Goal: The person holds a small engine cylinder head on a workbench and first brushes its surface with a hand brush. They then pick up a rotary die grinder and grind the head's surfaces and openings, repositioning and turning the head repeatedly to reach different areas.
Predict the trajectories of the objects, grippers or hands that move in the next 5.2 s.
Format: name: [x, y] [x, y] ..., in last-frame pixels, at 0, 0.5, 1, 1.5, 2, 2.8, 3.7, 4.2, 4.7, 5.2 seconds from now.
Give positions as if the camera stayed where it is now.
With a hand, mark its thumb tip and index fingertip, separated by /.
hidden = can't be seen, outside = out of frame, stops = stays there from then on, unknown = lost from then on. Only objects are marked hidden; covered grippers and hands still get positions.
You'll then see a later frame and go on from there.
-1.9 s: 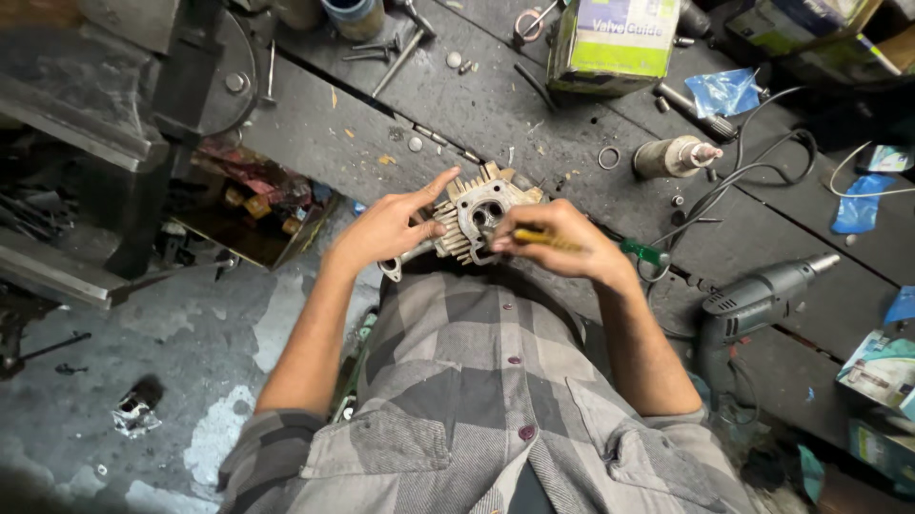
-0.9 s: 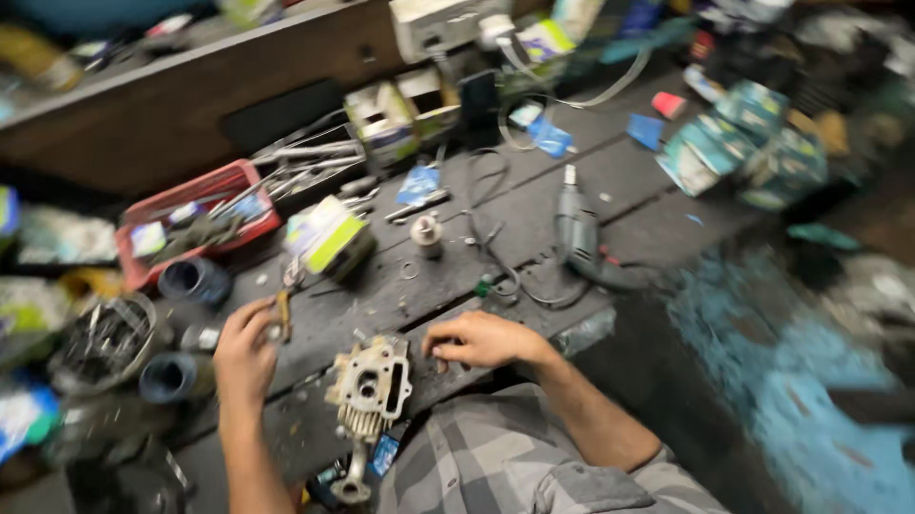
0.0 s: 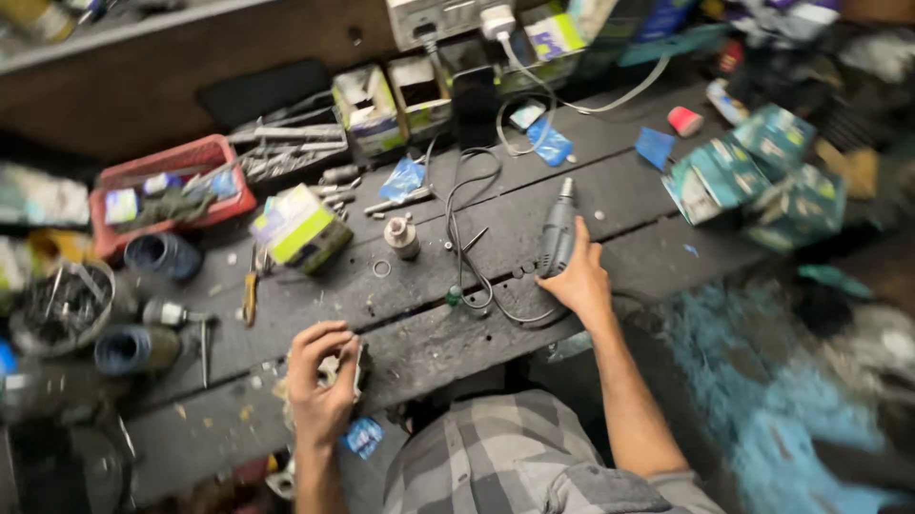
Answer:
finned metal cylinder head: [336, 374] [313, 397] stops
gray corded rotary grinder: [559, 236] [687, 191] [606, 292] [687, 147] [712, 195] [454, 352] [435, 355] [432, 359] [437, 348] [442, 351]
metal grinding bit: hidden hidden hidden hidden hidden hidden hidden hidden [356, 186] [386, 321]
left hand: [354, 343]/[344, 335] [509, 345]/[507, 328] [532, 304]/[529, 294] [563, 317]/[565, 323] [486, 307]/[495, 285] [444, 367]/[439, 348] [430, 332]/[429, 341] [433, 340]/[427, 349] [434, 317]/[432, 326] [436, 311]/[427, 312]
right hand: [542, 283]/[586, 225] [722, 233]/[650, 202] [651, 286]/[606, 294] [693, 170]/[650, 168] [712, 255]/[655, 167] [505, 358]/[495, 326] [338, 204]/[331, 195] [324, 202]/[333, 190] [357, 190]/[363, 187] [411, 318]/[394, 302]

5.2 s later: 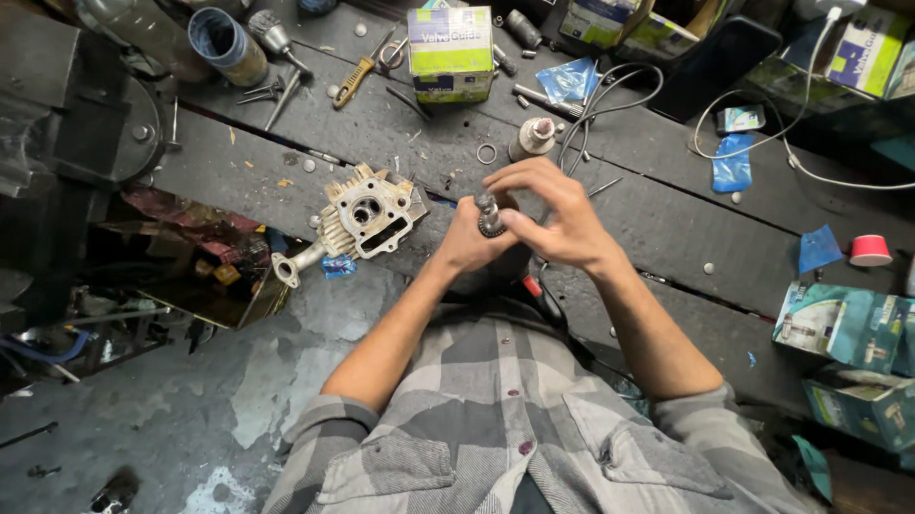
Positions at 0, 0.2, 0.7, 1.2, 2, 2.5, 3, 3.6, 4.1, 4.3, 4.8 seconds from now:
metal grinding bit: [485, 201] [468, 221] [462, 231] [466, 231] [469, 228] [469, 229] [469, 227] [469, 216] [483, 200] stops
left hand: [523, 227]/[513, 221] [519, 208]/[511, 235] [513, 209]/[498, 242] [515, 209]/[497, 241] [515, 202]/[500, 239] [523, 234]/[510, 241] [523, 233]/[511, 241] [519, 232]/[510, 239] [523, 223]/[515, 230] [522, 224]/[514, 230] [527, 216]/[518, 227]
right hand: [510, 217]/[506, 190] [535, 233]/[539, 224] [497, 299]/[522, 252] [521, 298]/[529, 263] [516, 297]/[526, 263] [516, 296]/[527, 263] [516, 293]/[527, 263] [516, 288]/[526, 260] [516, 282]/[527, 254] stops

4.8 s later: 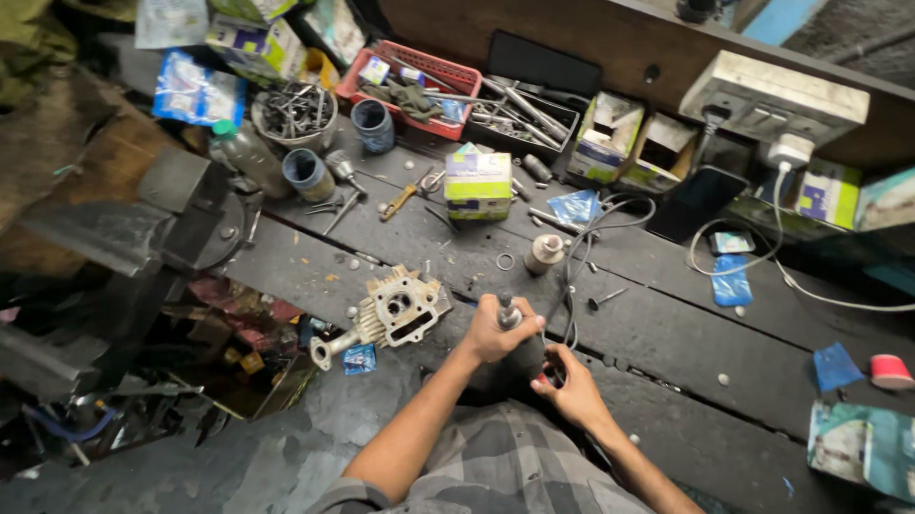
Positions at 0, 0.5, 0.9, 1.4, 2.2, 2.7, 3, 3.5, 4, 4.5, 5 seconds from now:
metal grinding bit: [505, 303] [482, 317] [483, 318] [481, 340] [483, 335] [474, 332] [468, 330] [517, 293] [508, 304] [503, 306] [500, 313]
metal chuck key: hidden hidden hidden hidden hidden hidden hidden [598, 170] [551, 321] [540, 322] [542, 333]
left hand: [540, 320]/[532, 330] [529, 323]/[524, 337] [528, 322]/[526, 336] [526, 335]/[518, 344] [521, 331]/[515, 337] [515, 331]/[512, 337] [511, 330]/[509, 338] [541, 321]/[527, 300] [511, 332]/[519, 306] [491, 329]/[522, 311] [547, 348]/[518, 282]
right hand: [533, 385]/[544, 353] [529, 393]/[539, 357] [527, 395]/[538, 360] [562, 180]/[556, 173] [549, 129]/[524, 108] [546, 121]/[542, 122] [549, 116]/[555, 120] [580, 172]/[586, 175] [550, 328]/[555, 328] [531, 327]/[538, 308] [556, 232]/[552, 215]

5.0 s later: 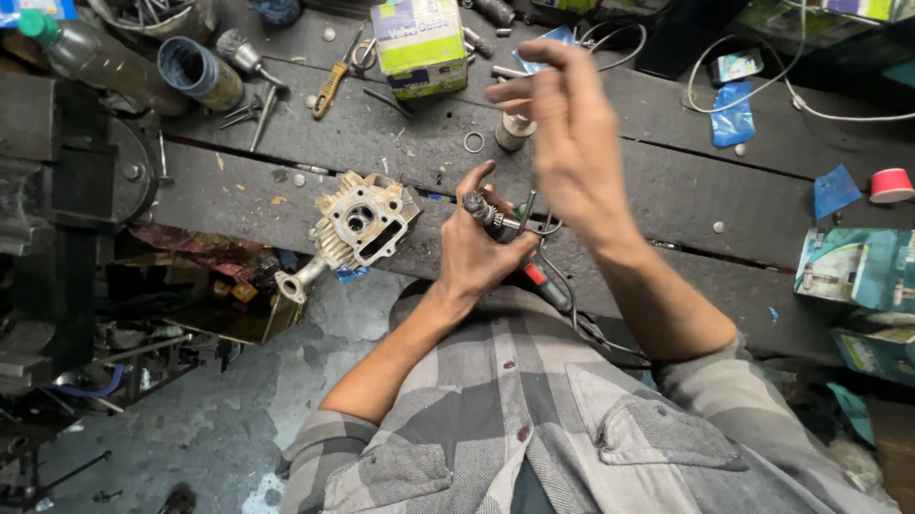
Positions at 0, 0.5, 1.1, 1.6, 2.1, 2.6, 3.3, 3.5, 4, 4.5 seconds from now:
gray corded rotary grinder: [518, 257] [511, 254] [512, 258] [514, 263] [517, 270] [518, 265] [521, 271] [512, 253] [510, 248] [585, 254]
metal grinding bit: [475, 204] [474, 213] [474, 220] [467, 230] [468, 237] [465, 234] [460, 241] [448, 247] [469, 200] [518, 89]
metal chuck key: [525, 218] [523, 226] [530, 227] [526, 234] hidden hidden [499, 259] [571, 240] [794, 159] [794, 159]
left hand: [532, 234]/[489, 164] [527, 239]/[476, 166] [526, 242]/[477, 170] [518, 244]/[477, 177] [511, 250]/[465, 179] [515, 248]/[464, 175] [519, 259]/[475, 180] [505, 290]/[496, 200] [517, 206]/[512, 212] [571, 169]/[579, 190]
right hand: [527, 90]/[520, 66] [492, 102]/[482, 90] [541, 110]/[534, 61] [527, 136]/[512, 112] [476, 137]/[461, 144] [490, 139]/[477, 149] [507, 252]/[519, 249] [597, 228]/[587, 226] [607, 277]/[603, 242] [602, 297]/[636, 245]

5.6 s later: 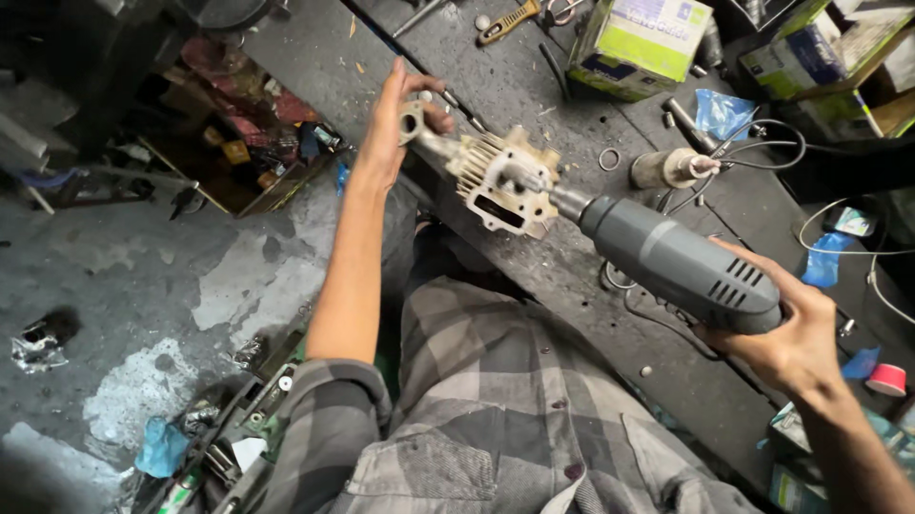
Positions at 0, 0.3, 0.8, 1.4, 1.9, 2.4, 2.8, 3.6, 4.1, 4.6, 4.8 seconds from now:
finned metal cylinder head: [506, 181] [510, 190] [513, 191] [515, 187] [509, 185] [515, 193] [509, 191] [514, 200] [514, 202] [510, 197] [508, 196]
gray corded rotary grinder: [679, 264] [669, 286] [631, 241] [678, 184] [657, 306] [644, 238] [547, 124] [639, 280] [605, 310] [604, 322] [624, 302]
metal grinding bit: [525, 180] [521, 193] [512, 177] [516, 182] [516, 195] [514, 182] [516, 187] [520, 198] [508, 205] [504, 196] [503, 198]
left hand: [394, 64]/[439, 85] [403, 43]/[459, 79] [422, 57]/[445, 95] [416, 45]/[448, 84] [349, 63]/[428, 72] [399, 84]/[422, 107] [406, 72]/[439, 91] [391, 74]/[430, 99] [383, 152]/[402, 176] [373, 192]/[392, 227] [361, 175]/[386, 208]
right hand: [704, 335]/[720, 251] [707, 348]/[707, 260] [714, 269]/[660, 184] [716, 219]/[663, 141] [687, 362]/[704, 291] [711, 269]/[667, 183] [655, 109]/[590, 115] [684, 334]/[669, 251] [669, 394]/[652, 279] [682, 411]/[653, 285] [700, 373]/[672, 264]

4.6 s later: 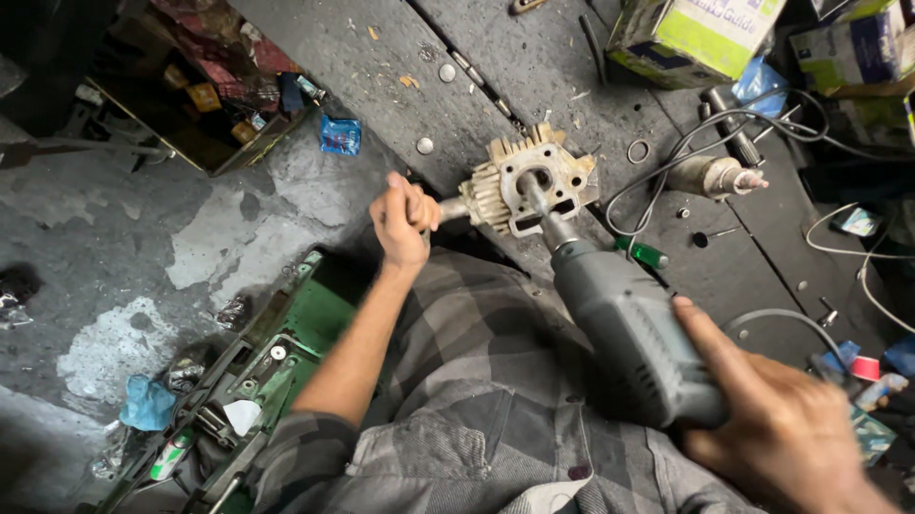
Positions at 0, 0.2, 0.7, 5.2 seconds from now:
finned metal cylinder head: [530, 183] [528, 182] [525, 186] [479, 108]
gray corded rotary grinder: [629, 328] [650, 309] [670, 82] hidden
left hand: [386, 175]/[405, 212] [374, 157]/[399, 192] [370, 102]/[398, 131] [505, 44]/[513, 25]
right hand: [698, 417]/[685, 298] [719, 383]/[705, 276] [760, 140]/[735, 86] unknown

